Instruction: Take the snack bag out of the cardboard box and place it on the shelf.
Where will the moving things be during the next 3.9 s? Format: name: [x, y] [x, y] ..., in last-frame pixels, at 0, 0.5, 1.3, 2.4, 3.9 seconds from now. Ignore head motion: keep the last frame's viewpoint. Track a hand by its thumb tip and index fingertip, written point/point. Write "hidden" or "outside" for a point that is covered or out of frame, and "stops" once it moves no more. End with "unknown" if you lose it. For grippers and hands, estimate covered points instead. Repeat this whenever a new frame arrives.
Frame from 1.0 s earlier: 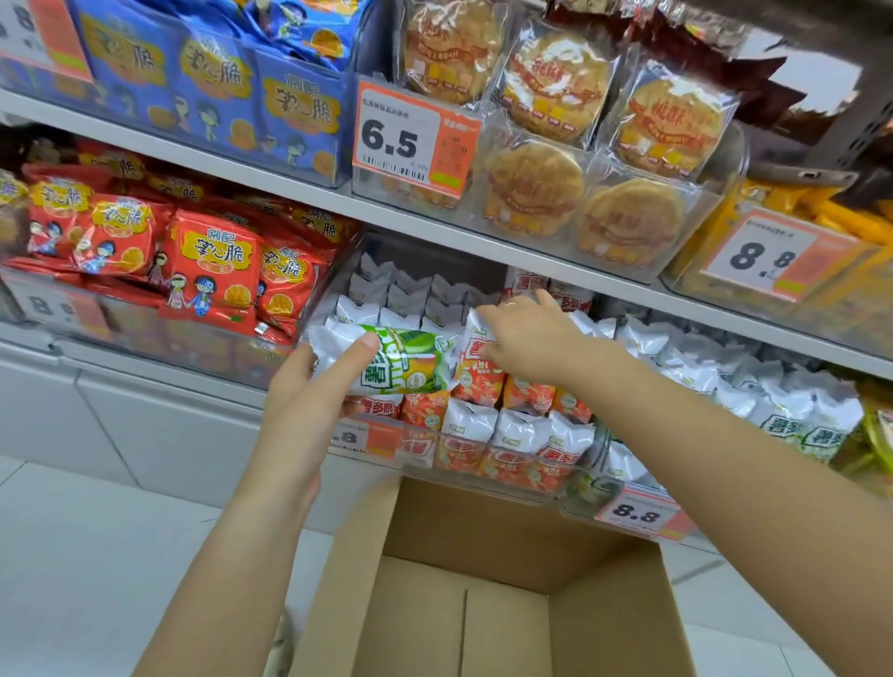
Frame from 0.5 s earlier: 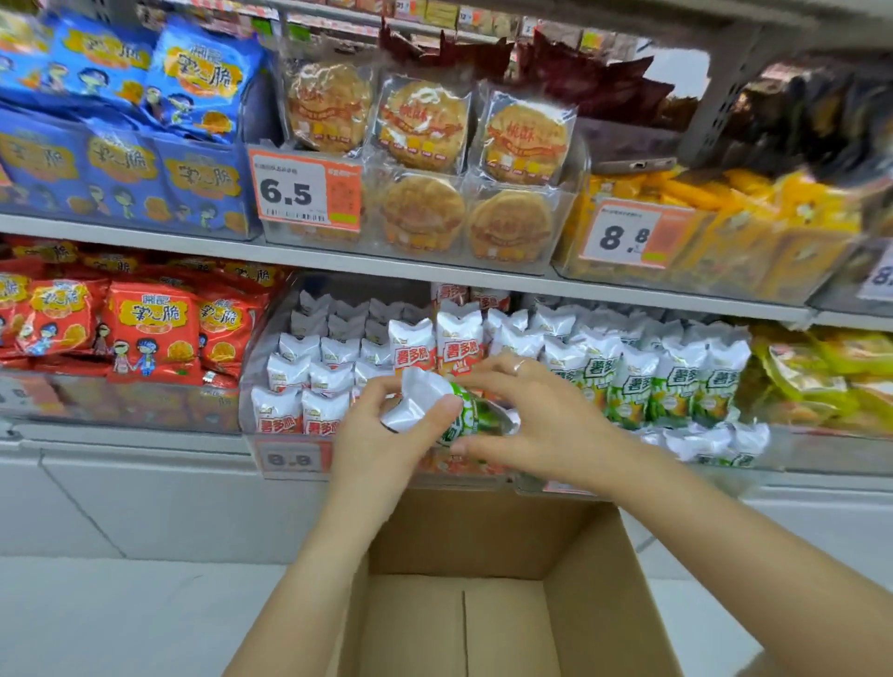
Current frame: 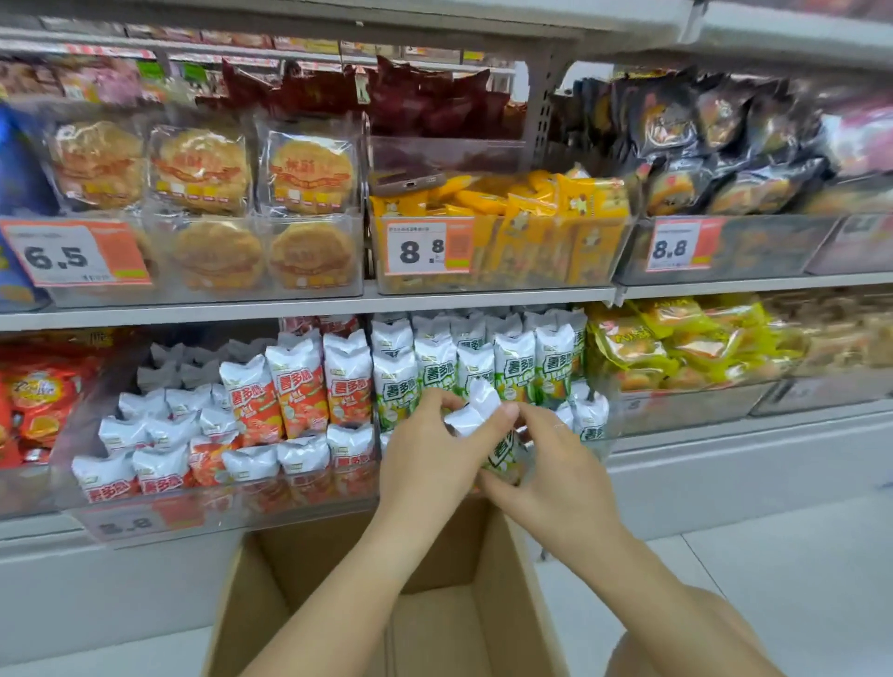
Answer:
green and white snack bag: [488, 426] [634, 347] [579, 361] [574, 349] [574, 349]
clear bin of green snack bags: [495, 398] [495, 398] [495, 398] [495, 421] [485, 391]
left hand: [511, 402]/[470, 396] [476, 446]/[454, 420] [473, 447]/[456, 418] [433, 475]/[425, 461] [137, 529]/[121, 521]
right hand: [471, 473]/[494, 410] [612, 352]/[651, 341] [574, 360]/[602, 332] [567, 441]/[564, 438] [347, 490]/[340, 475]

